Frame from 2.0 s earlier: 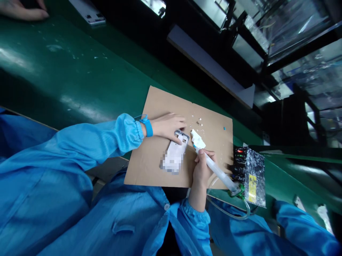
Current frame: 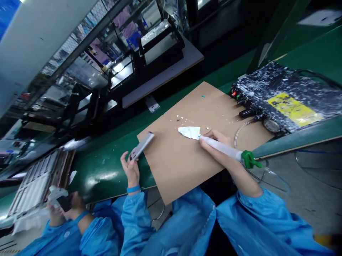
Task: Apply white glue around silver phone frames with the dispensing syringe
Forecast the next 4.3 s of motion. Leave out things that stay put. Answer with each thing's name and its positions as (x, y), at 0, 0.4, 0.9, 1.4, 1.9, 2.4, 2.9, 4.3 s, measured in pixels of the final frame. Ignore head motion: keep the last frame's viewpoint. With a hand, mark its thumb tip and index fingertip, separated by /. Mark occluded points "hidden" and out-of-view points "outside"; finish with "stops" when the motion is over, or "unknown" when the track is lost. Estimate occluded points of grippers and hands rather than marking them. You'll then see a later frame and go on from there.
glue dispensing syringe with green cap: (226, 149) (224, 149) (225, 148) (223, 146) (225, 145) (221, 146) (198, 144) (197, 144)
silver phone frame: (142, 146) (162, 146) (179, 149) (188, 156) stops
left hand: (131, 156)/(127, 152) (145, 140)/(151, 137) (175, 143)/(171, 135) (148, 134)/(157, 129) (147, 129)/(157, 136) (170, 140)/(166, 138) (180, 148)/(173, 143) (179, 147)/(172, 143)
right hand: (201, 139)/(204, 140) (199, 141)/(203, 139) (197, 140)/(205, 138) (194, 137)/(204, 135) (196, 138)/(205, 135) (193, 137)/(203, 134) (175, 144)/(183, 141) (176, 144)/(184, 142)

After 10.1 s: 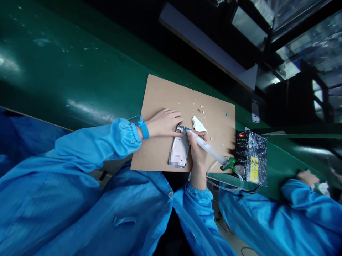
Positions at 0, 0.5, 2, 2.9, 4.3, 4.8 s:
glue dispensing syringe with green cap: (210, 149) (210, 149) (219, 158) (224, 159) hidden hidden
silver phone frame: (180, 147) (180, 147) (164, 73) (268, 82) stops
left hand: (182, 135)/(178, 126) (182, 135)/(178, 125) (146, 65)/(145, 63) (162, 87)/(163, 81) unknown
right hand: (189, 132)/(193, 135) (190, 132)/(193, 135) (204, 134)/(204, 138) (216, 139)/(212, 139) unknown

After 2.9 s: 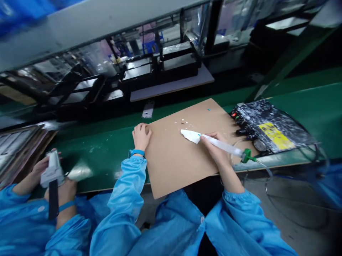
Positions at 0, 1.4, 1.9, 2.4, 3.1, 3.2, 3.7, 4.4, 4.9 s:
glue dispensing syringe with green cap: (224, 146) hidden hidden (215, 145) (226, 147) (225, 148) (213, 149) stops

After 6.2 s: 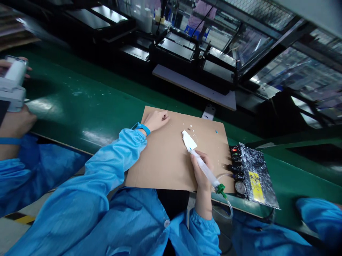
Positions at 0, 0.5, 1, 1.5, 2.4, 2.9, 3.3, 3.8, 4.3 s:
silver phone frame: hidden hidden hidden (49, 71) (49, 71) (114, 74) (156, 112) (167, 129) (168, 156)
left hand: (168, 118)/(164, 120) (168, 118)/(164, 121) (168, 118)/(165, 121) (169, 118)/(166, 120) (146, 103)/(146, 99) (121, 85)/(105, 73) (151, 117)/(150, 98) (166, 127)/(160, 117) (174, 151)/(176, 137)

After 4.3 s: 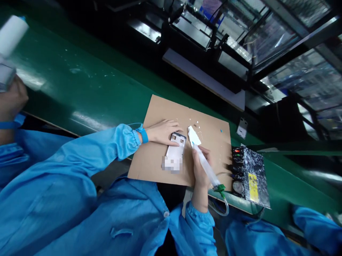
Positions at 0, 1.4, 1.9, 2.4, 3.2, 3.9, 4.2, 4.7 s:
glue dispensing syringe with green cap: (206, 166) (196, 158) (196, 157) (196, 156) (196, 156) (198, 158) stops
left hand: (179, 146)/(182, 132) (177, 145)/(174, 134) stops
right hand: (194, 149)/(197, 147) (181, 143)/(185, 142) (182, 143)/(186, 142) (188, 146)/(192, 144) (184, 152)/(190, 143) (182, 147)/(187, 141) (183, 144)/(188, 143) (184, 144)/(188, 145)

